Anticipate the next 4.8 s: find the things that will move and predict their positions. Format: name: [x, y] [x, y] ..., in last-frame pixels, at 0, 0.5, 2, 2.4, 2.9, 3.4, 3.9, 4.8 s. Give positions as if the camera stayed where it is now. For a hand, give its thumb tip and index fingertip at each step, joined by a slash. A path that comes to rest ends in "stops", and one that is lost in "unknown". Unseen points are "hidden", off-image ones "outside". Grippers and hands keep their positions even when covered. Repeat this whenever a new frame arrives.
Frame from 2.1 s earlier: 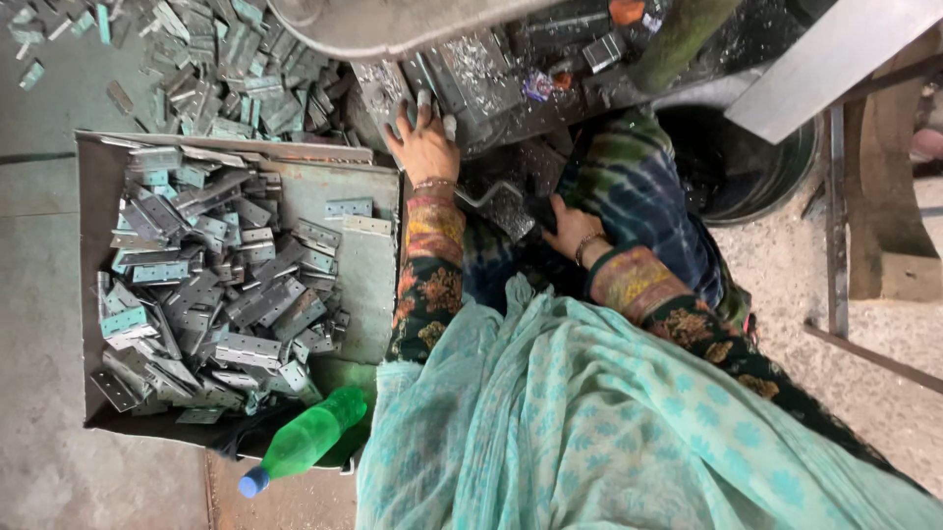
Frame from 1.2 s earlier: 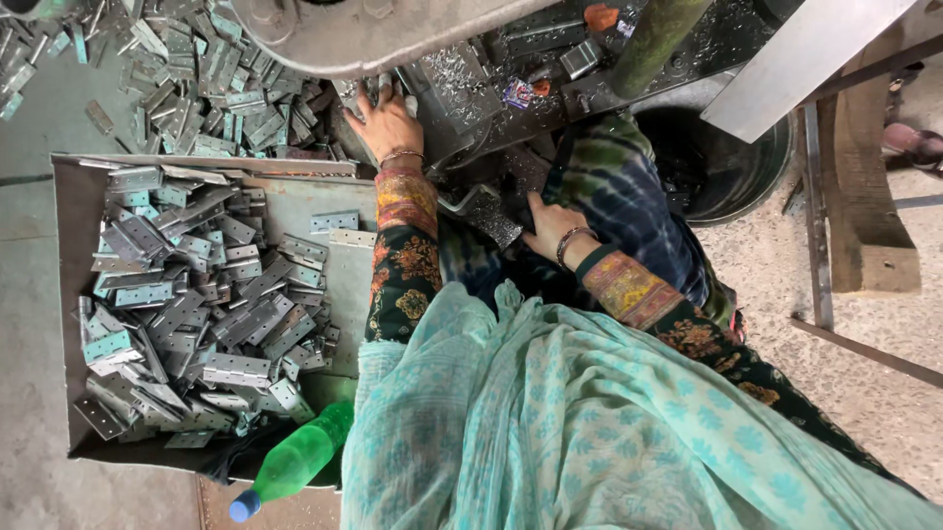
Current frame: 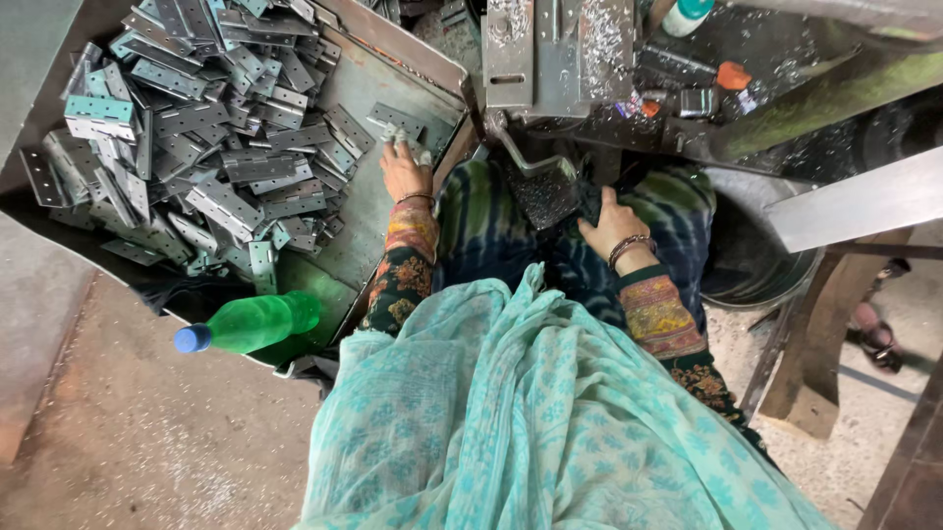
bent metal lever with dark grip: [560, 162] [562, 163] [570, 174] [566, 167] [568, 170] [565, 171] [573, 167] [579, 184]
steel hinge with holes: [408, 150] [409, 143] [587, 56] [581, 54] [584, 48] [582, 42] [591, 45] [586, 36]
left hand: [421, 163]/[408, 141] [404, 160]/[380, 140] [563, 100]/[554, 81] [558, 107]/[553, 84] [553, 106]/[549, 85] [556, 95]/[547, 85] [563, 95]/[554, 76] [558, 70]/[561, 54]
right hand: [581, 224]/[609, 190] [581, 225]/[611, 190] [590, 237]/[614, 203] [587, 233]/[614, 195] [586, 232]/[610, 197] [592, 230]/[605, 194] [596, 236]/[621, 200] [597, 245]/[625, 209]

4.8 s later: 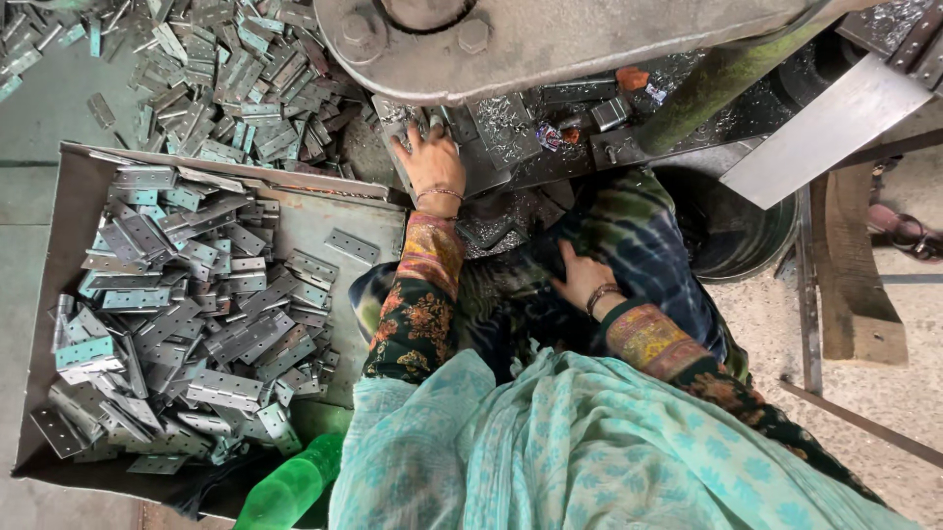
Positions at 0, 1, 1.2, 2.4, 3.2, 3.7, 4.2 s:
steel hinge with holes: [449, 124] [443, 106] [446, 107] [472, 158] [492, 160] [466, 162] [467, 140]
left hand: [447, 152]/[445, 137] [443, 127]/[441, 115] [443, 122]/[440, 116] [472, 186]/[464, 178] [468, 169]/[462, 161] [453, 160]/[435, 138] [471, 173]/[462, 163]
right hand: [553, 281]/[564, 239] [553, 275]/[563, 229] [553, 277]/[563, 233] [549, 270]/[562, 227] [538, 207]/[546, 177] [502, 190]/[489, 162] [541, 251]/[539, 212]

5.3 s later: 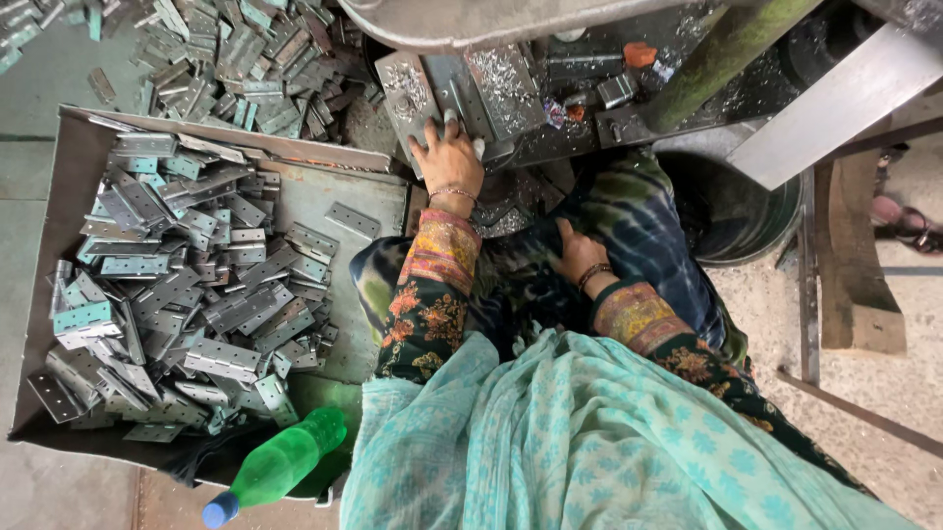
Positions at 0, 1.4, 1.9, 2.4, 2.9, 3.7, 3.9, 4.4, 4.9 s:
steel hinge with holes: [464, 109] [457, 92] [455, 88] [438, 76] stops
steel hinge with holes: [352, 221] [352, 221] [352, 221] [352, 221] [352, 221] [337, 231] [335, 225] [341, 228] [325, 219]
left hand: [475, 142]/[461, 140] [466, 137]/[456, 125] [465, 126]/[455, 114] [443, 125]/[426, 100] [352, 229]/[330, 224] [363, 227]/[333, 228] [360, 231]/[330, 225] [345, 238]/[321, 227] [323, 226]/[285, 214]

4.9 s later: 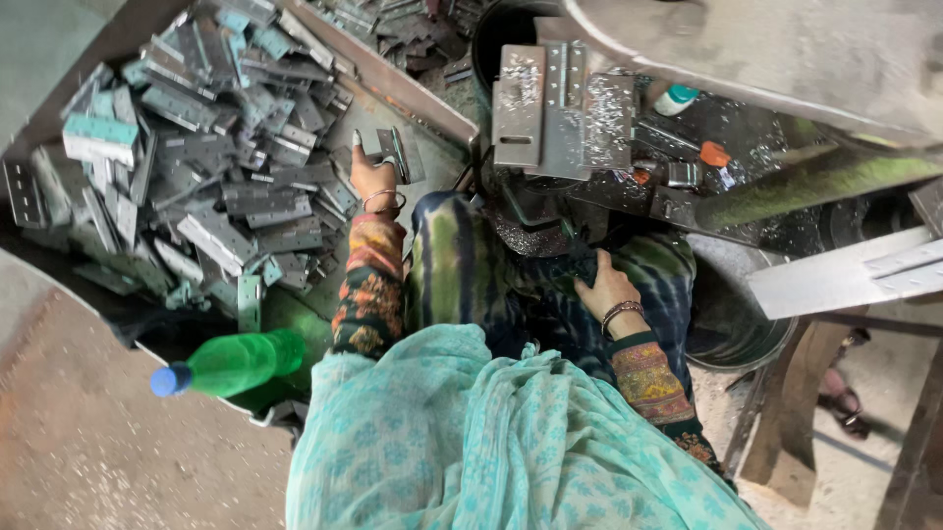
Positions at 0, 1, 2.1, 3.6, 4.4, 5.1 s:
steel hinge with holes: [392, 155] [575, 133] [572, 145] [569, 130] [563, 135] [562, 128]
left hand: [385, 160]/[356, 132] [554, 167]/[549, 153] [550, 170]/[560, 146] [557, 196]/[566, 173] [556, 193]/[561, 169] [548, 192]/[559, 160]
right hand: [577, 284]/[604, 251] [588, 288]/[613, 250] [585, 287]/[613, 248] [584, 286]/[610, 248] [580, 286]/[609, 247] [575, 261]/[611, 217]

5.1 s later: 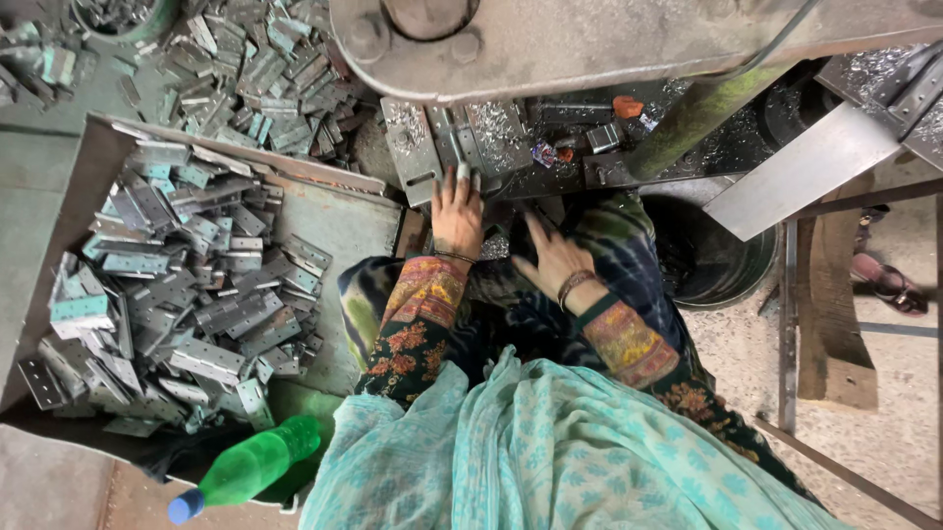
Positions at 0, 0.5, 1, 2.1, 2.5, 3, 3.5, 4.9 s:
steel hinge with holes: [461, 144] [471, 153] [467, 152] [464, 134] [463, 132] [461, 127] stops
left hand: [475, 204]/[472, 172] [472, 214]/[462, 184] [466, 215]/[460, 192] [460, 183]/[457, 173] [459, 171]/[457, 162] [458, 173]/[457, 161] [466, 162]/[459, 149] [449, 144]/[449, 124]
right hand: [514, 260]/[531, 209] [501, 235]/[495, 171] [510, 218]/[493, 173] [536, 286]/[554, 249] [541, 288]/[555, 251] [536, 277]/[551, 246] [539, 280]/[555, 243] [543, 289]/[558, 253]

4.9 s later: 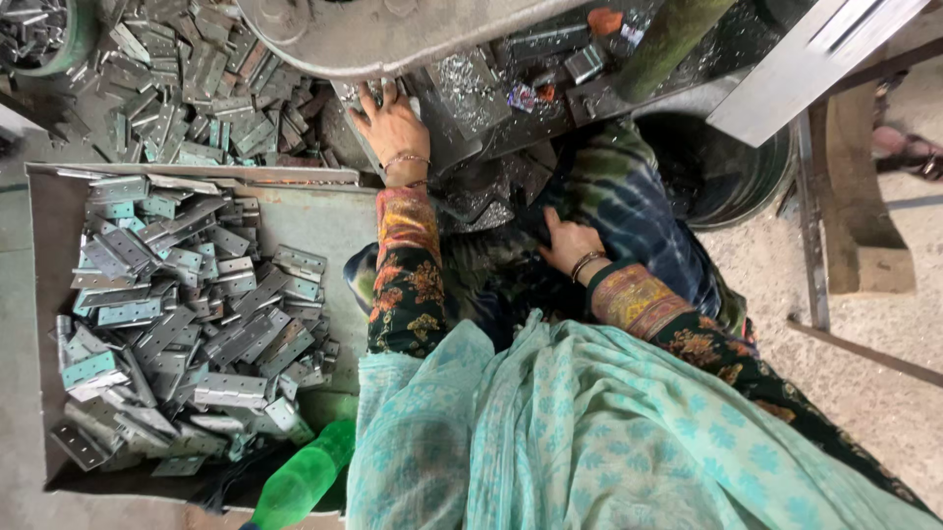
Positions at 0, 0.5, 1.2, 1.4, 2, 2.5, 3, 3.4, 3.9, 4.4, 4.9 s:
bent metal lever with dark grip: [498, 200] [485, 194] [489, 196] [487, 195] [489, 198] [477, 199] [477, 199] [477, 199] [494, 198] [489, 196] [502, 205]
steel hinge with holes: [413, 91] [404, 90] [403, 85] [415, 96] [438, 136] [447, 126] [434, 143] [429, 121] [429, 112] [427, 106] [425, 102]
left hand: [405, 120]/[400, 98] [410, 118]/[403, 106] [411, 128]/[405, 110] [431, 141]/[417, 131] [442, 175]/[439, 163] [425, 149]/[421, 141] [407, 145]/[381, 122] [454, 156]/[431, 137] [446, 149]/[433, 145] [445, 142]/[429, 138] [443, 136]/[427, 124]
right hand: [540, 251]/[548, 210] [532, 239]/[542, 201] [536, 242]/[545, 201] [534, 236]/[543, 194] [531, 239]/[542, 194] [491, 155]/[493, 123] [478, 164]/[462, 145] [485, 181]/[463, 147] [539, 243]/[537, 199] [540, 238]/[538, 192] [548, 248]/[553, 203]

